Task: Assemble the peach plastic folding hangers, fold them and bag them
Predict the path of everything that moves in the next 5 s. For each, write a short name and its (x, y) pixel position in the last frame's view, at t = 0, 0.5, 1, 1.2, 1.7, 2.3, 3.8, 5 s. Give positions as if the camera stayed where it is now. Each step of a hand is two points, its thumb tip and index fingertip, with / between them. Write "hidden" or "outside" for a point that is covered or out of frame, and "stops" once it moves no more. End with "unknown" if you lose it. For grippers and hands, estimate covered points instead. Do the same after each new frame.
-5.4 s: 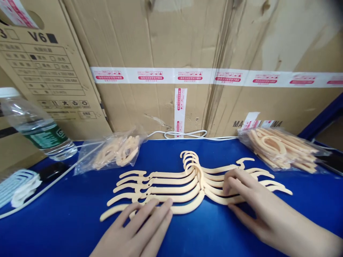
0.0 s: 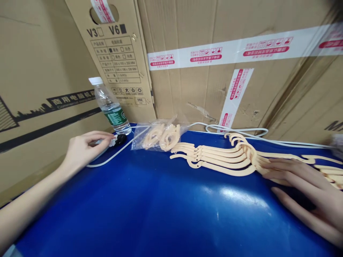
peach folding hanger: (255, 168) (256, 167) (257, 167) (257, 167) (301, 160) (254, 179) outside (260, 237)
crumpled white tissue: (112, 141) (116, 146) (112, 148) stops
left hand: (113, 140)/(114, 141) (114, 149)/(115, 147) (208, 189)/(202, 207) (225, 204)/(215, 222) (214, 184)/(203, 166) (209, 187)/(211, 179) (232, 197)/(218, 181) (239, 230)/(239, 216)
right hand: (276, 190)/(260, 175) (279, 190)/(267, 176) (304, 181)/(294, 177) (301, 186)/(295, 185) (342, 209)/(342, 206) (320, 236)/(290, 209) (308, 230)/(316, 224) outside/(273, 236)

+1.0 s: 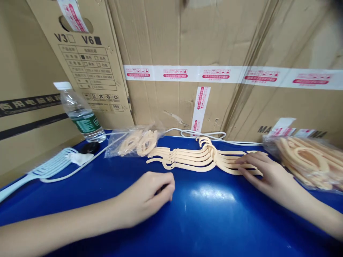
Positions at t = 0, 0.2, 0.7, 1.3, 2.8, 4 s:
peach folding hanger: (215, 163) (215, 164) (235, 155) (208, 172) (201, 251) (208, 214)
left hand: (174, 185)/(169, 201) (187, 195)/(180, 212) (178, 179)/(174, 167) (176, 183)/(179, 178) (190, 187)/(184, 177) (193, 212)/(195, 201)
right hand: (241, 170)/(237, 168) (240, 174)/(238, 174) (253, 184)/(255, 182) (244, 205)/(228, 190) (234, 201)/(241, 197) (238, 252)/(216, 211)

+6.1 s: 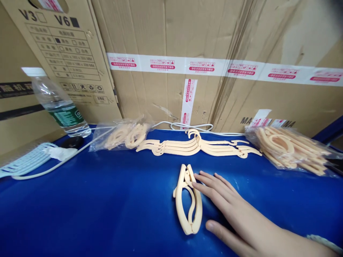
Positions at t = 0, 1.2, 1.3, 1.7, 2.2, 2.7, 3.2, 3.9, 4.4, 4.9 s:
peach folding hanger: (189, 200) (189, 199) (187, 196) (179, 180) (179, 179) (179, 180) stops
peach folding hanger: (200, 148) (200, 148) (200, 148) (200, 148) (200, 148) (200, 148) (200, 148) (202, 150) (201, 148) (216, 131)
right hand: (207, 222)/(190, 187) (210, 220)/(198, 212) (209, 219)/(195, 208) (205, 223)/(188, 188) (204, 223)/(188, 189) (206, 222)/(189, 192) (224, 181)/(211, 167) (229, 158)/(228, 158) (229, 159)/(228, 160) (241, 153)/(241, 151)

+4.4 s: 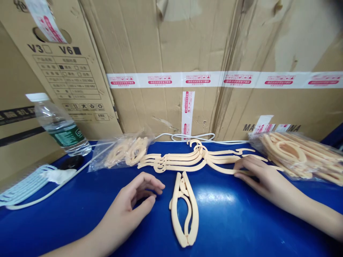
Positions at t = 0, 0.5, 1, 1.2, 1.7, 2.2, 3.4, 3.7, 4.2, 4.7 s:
peach folding hanger: (184, 208) (184, 208) (184, 208) (184, 208) (184, 208) (184, 208) (184, 208) (184, 208) (185, 204) (179, 199)
peach folding hanger: (205, 161) (219, 142) (194, 171) (191, 169) (192, 167) (201, 238) (202, 225) (207, 223) (213, 204) (207, 202)
left hand: (155, 194)/(160, 190) (154, 190)/(155, 172) (163, 196)/(168, 183) (162, 187)/(163, 182) (162, 189)/(164, 183) (170, 193)/(168, 193) (183, 252)/(193, 213) (171, 245)/(179, 194) outside/(197, 246) outside/(189, 230)
right hand: (237, 172)/(236, 173) (249, 167)/(249, 165) (247, 196)/(231, 186) (256, 188)/(234, 177) (241, 186)/(232, 170) (234, 189)/(229, 177) outside/(210, 228) outside/(215, 214) (226, 226)/(208, 188) (229, 243)/(201, 211)

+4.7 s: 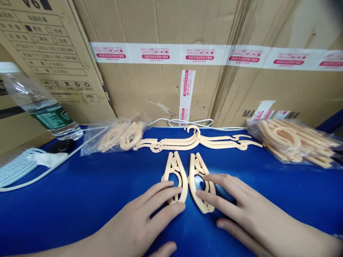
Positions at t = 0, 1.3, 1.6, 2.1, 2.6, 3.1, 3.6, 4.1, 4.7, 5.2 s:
peach folding hanger: (199, 142) (199, 142) (199, 142) (199, 142) (199, 142) (199, 142) (199, 142) (199, 142) (201, 143) (208, 139)
left hand: (168, 238)/(184, 207) (162, 189)/(158, 195) (163, 188)/(152, 197) (164, 183)/(153, 195) (164, 184)/(156, 193) (163, 183)/(155, 192) (163, 184)/(156, 194) (162, 183)/(162, 189) (163, 185)/(163, 190) (161, 183)/(162, 188)
right hand: (221, 217)/(197, 191) (218, 219)/(198, 182) (216, 218)/(196, 181) (216, 219)/(196, 182) (215, 217)/(196, 181) (215, 218)/(196, 181) (216, 218)/(195, 180) (243, 153)/(229, 143) (235, 152)/(228, 148) (239, 150)/(240, 150)

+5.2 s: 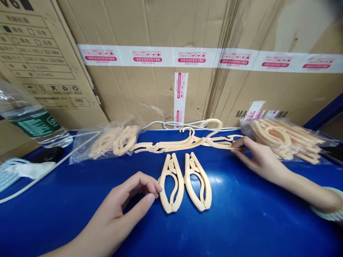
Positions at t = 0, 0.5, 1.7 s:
peach folding hanger: (204, 141) (205, 139) (184, 158)
left hand: (156, 191)/(157, 195) (146, 179)/(138, 151) (150, 178)/(153, 170)
right hand: (233, 151)/(235, 151) (236, 156)/(229, 150) (233, 166)/(226, 154)

